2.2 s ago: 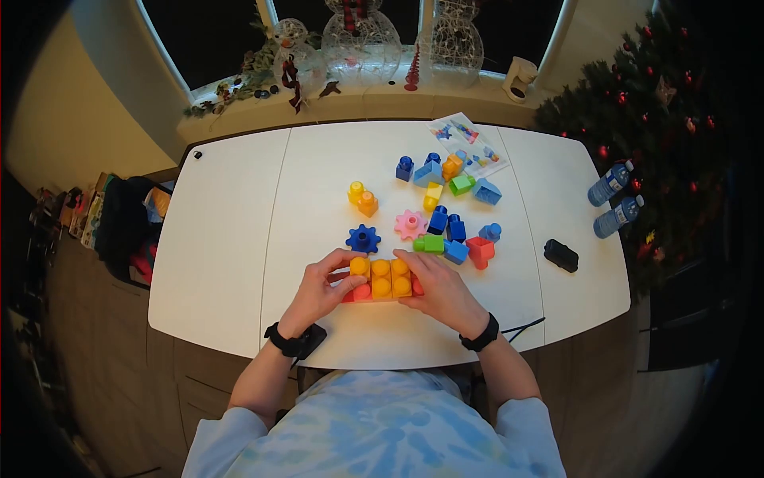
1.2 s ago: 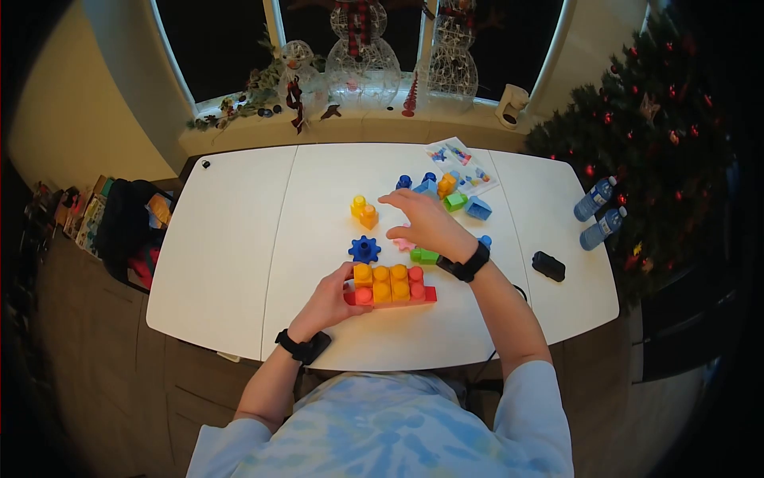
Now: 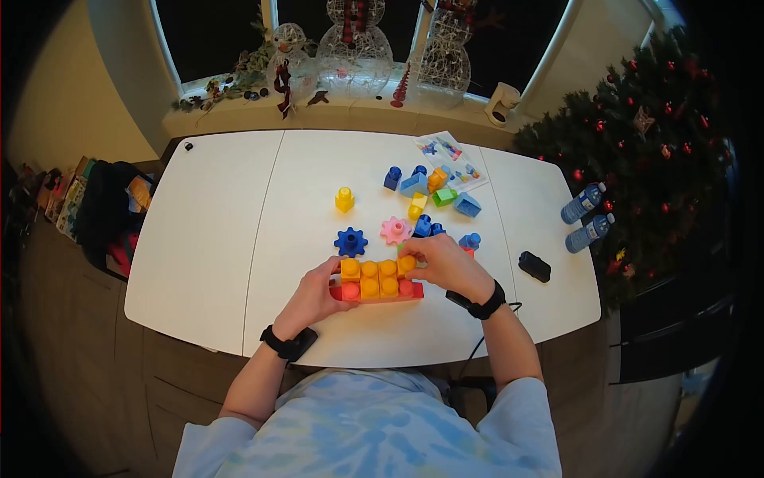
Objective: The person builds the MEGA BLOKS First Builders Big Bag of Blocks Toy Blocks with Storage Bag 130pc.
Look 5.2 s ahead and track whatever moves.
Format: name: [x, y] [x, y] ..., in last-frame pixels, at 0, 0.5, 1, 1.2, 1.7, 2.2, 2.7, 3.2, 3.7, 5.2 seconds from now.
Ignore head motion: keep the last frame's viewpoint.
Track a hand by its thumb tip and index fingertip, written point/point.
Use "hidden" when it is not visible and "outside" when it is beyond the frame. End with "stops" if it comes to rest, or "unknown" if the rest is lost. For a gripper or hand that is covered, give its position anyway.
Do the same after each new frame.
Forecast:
block assembly with long red base: [378, 288] [379, 288] [379, 288] [378, 288] [379, 288] [378, 288] [377, 288] [338, 292] [328, 285] [349, 237]
orange single-stud block: [406, 265] [407, 265] [406, 266] [407, 267] [408, 266] [394, 268] [381, 269] [367, 270] [355, 263] [376, 215]
orange two-stud block: [437, 179] [437, 179] [434, 183] [434, 186] [402, 236] [379, 265] [375, 266] [337, 271] [326, 263] [350, 214]
yellow single-stud block: [345, 200] [345, 200] [345, 200] [345, 200] [345, 200] [345, 200] [345, 200] [345, 200] hidden [364, 183]
dark blue gear block: [350, 241] [350, 241] [350, 241] [350, 241] [350, 241] [350, 241] [350, 241] [348, 242] hidden [417, 244]
left hand: [357, 300]/[350, 262] [356, 300]/[349, 262] [356, 300]/[348, 263] [356, 301]/[348, 263] [354, 300]/[346, 266] [355, 298]/[348, 259] [355, 300]/[348, 258] [317, 301]/[311, 265] [308, 295]/[301, 260] [327, 228]/[326, 207]
right hand: [409, 271]/[405, 255] [411, 273]/[404, 248] [439, 175]/[428, 167] [440, 183]/[434, 176] [407, 243]/[409, 220] [384, 274]/[377, 254] [378, 268]/[370, 251] [345, 243]/[332, 214] [364, 231]/[361, 223] [361, 190]/[360, 168]

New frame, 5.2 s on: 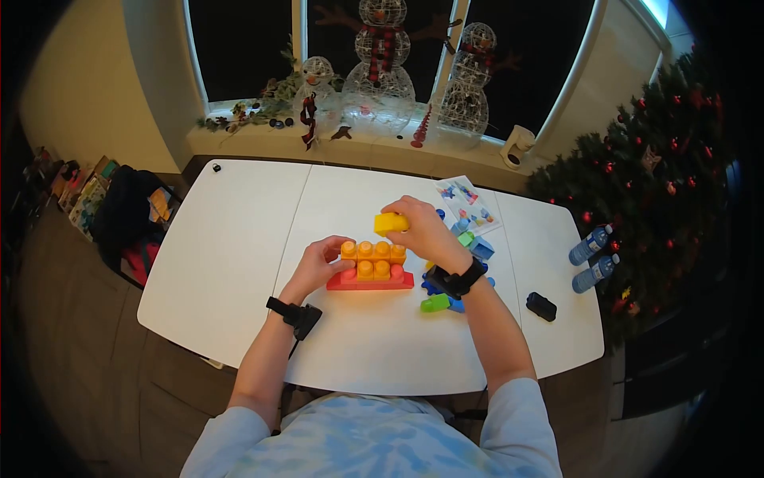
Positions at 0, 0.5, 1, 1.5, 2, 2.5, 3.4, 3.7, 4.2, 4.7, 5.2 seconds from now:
yellow single-stud block: [390, 223] [349, 245] stops
dark blue single-stud block: [412, 219] [412, 219] [412, 219] [412, 219] [405, 218] [369, 239] [367, 244] stops
dark blue single-stud block: [439, 214] [439, 214] [439, 214] [439, 214] [439, 214] [439, 214] [439, 214] [438, 217] [436, 220] [396, 229] [384, 243]
right hand: [388, 230]/[388, 210] [351, 243]/[344, 228] [352, 244]/[344, 231] [401, 200]/[404, 186] [408, 216]/[409, 210] [374, 237]/[369, 221] [367, 244]/[365, 228] [410, 202]/[408, 182] [442, 219]/[431, 214] [400, 235]/[397, 214] [389, 246]/[380, 229]

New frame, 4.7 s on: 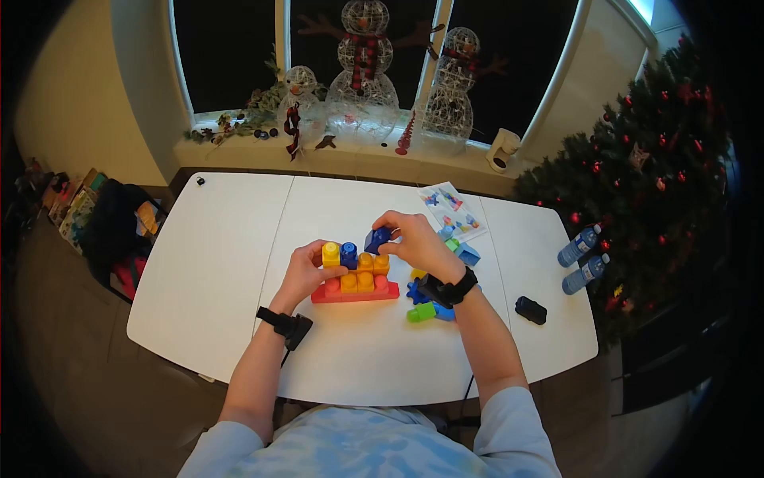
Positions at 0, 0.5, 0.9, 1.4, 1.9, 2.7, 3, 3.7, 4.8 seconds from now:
dark blue single-stud block: [377, 240] [365, 255] [365, 253] [367, 254] [367, 254] [366, 255] [367, 255] [365, 255] hidden
yellow single-stud block: [418, 274] [419, 272] [419, 271] [420, 270] [392, 248] [381, 260] [384, 261] [380, 260] hidden
green single-stud block: [421, 312] [421, 312] [421, 312] [421, 312] [421, 312] [421, 312] [421, 312] [414, 309] [326, 248]
right hand: [381, 246]/[377, 225] [371, 258]/[361, 240] [372, 257]/[362, 241] [423, 258]/[423, 241] [404, 246]/[401, 230] [386, 253]/[378, 243] [396, 247]/[397, 227] [418, 314]/[413, 295] [333, 251]/[327, 228]

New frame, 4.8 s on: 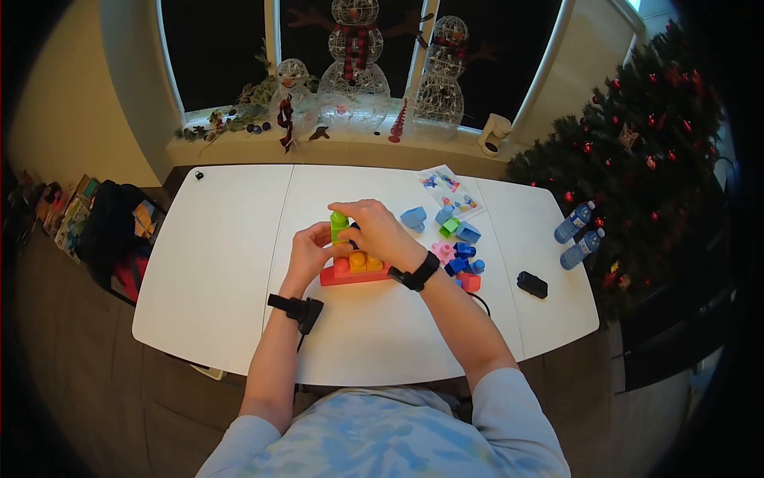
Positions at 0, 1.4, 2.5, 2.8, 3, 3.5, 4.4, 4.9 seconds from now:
dark blue single-stud block: [466, 250] [376, 217] [359, 222] stops
dark blue single-stud block: [457, 265] [457, 265] [457, 265] [457, 265] [457, 265] [454, 266] [383, 221] [382, 221]
pink gear block: [443, 251] hidden hidden [432, 242] [446, 236] stops
right hand: [342, 230]/[335, 208] [379, 224]/[377, 204] [398, 227]/[381, 218] [417, 240]/[407, 239] [451, 236]/[444, 231] [461, 268]/[457, 257] [376, 230]/[373, 212] [407, 218]/[412, 199]

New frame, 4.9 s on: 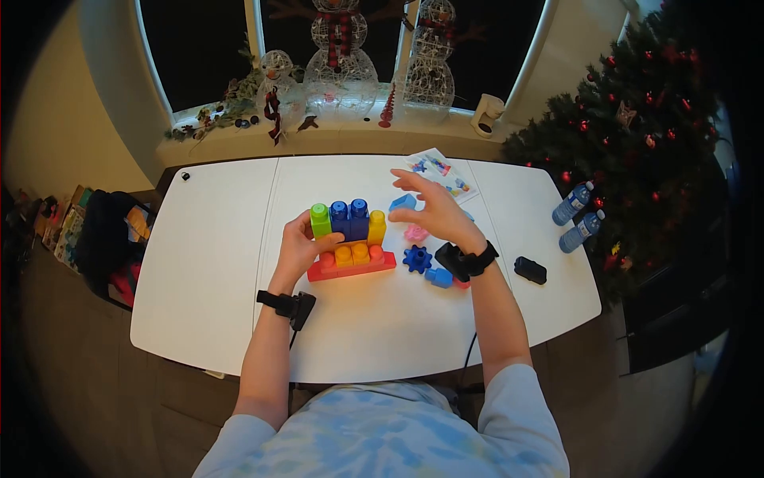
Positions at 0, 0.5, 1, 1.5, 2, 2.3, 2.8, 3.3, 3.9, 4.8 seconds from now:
green single-stud block: [443, 212] [443, 212] [436, 216] [387, 195] [375, 211] stops
light blue single-stud block: [471, 254] [471, 254] [471, 254] [471, 254] [471, 254] [471, 254] [471, 254] [466, 257] [471, 252] [338, 204]
red sloped block: [462, 282] [462, 282] [462, 282] [462, 282] [462, 282] [462, 282] [462, 282] [461, 271] [450, 255] [446, 257]
right hand: [390, 208]/[395, 187] [465, 210]/[468, 199] [433, 230]/[444, 205] [384, 217]/[389, 175] [375, 223]/[371, 199] [375, 220]/[372, 198] [426, 181]/[428, 156] [465, 282]/[467, 259] [469, 256]/[470, 235] [340, 210]/[331, 187]

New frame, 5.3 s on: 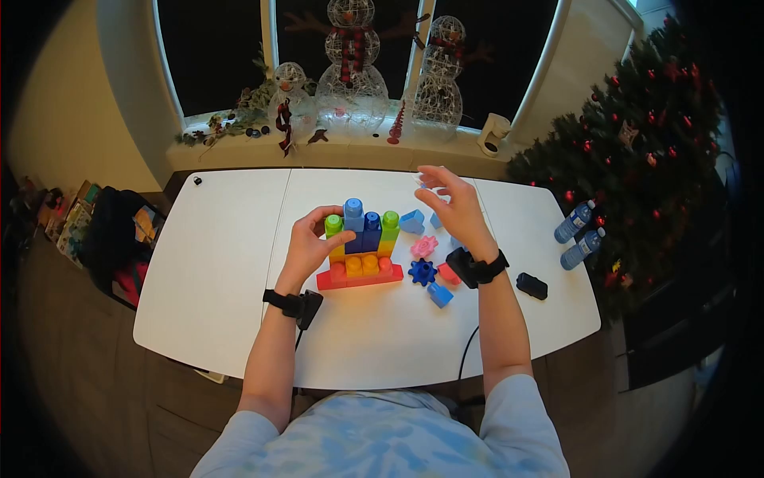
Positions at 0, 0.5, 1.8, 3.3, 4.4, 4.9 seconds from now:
light blue single-stud block: [439, 294] [436, 290] [374, 214] [372, 219] stops
wide light blue sloped block: [412, 221] [412, 221] [412, 221] [364, 193] [363, 201] [362, 201]
right hand: [417, 190]/[422, 169] [436, 298]/[439, 280] [398, 203]/[401, 172] [371, 199]/[360, 168] [457, 187]/[460, 164] [451, 226]/[455, 207]

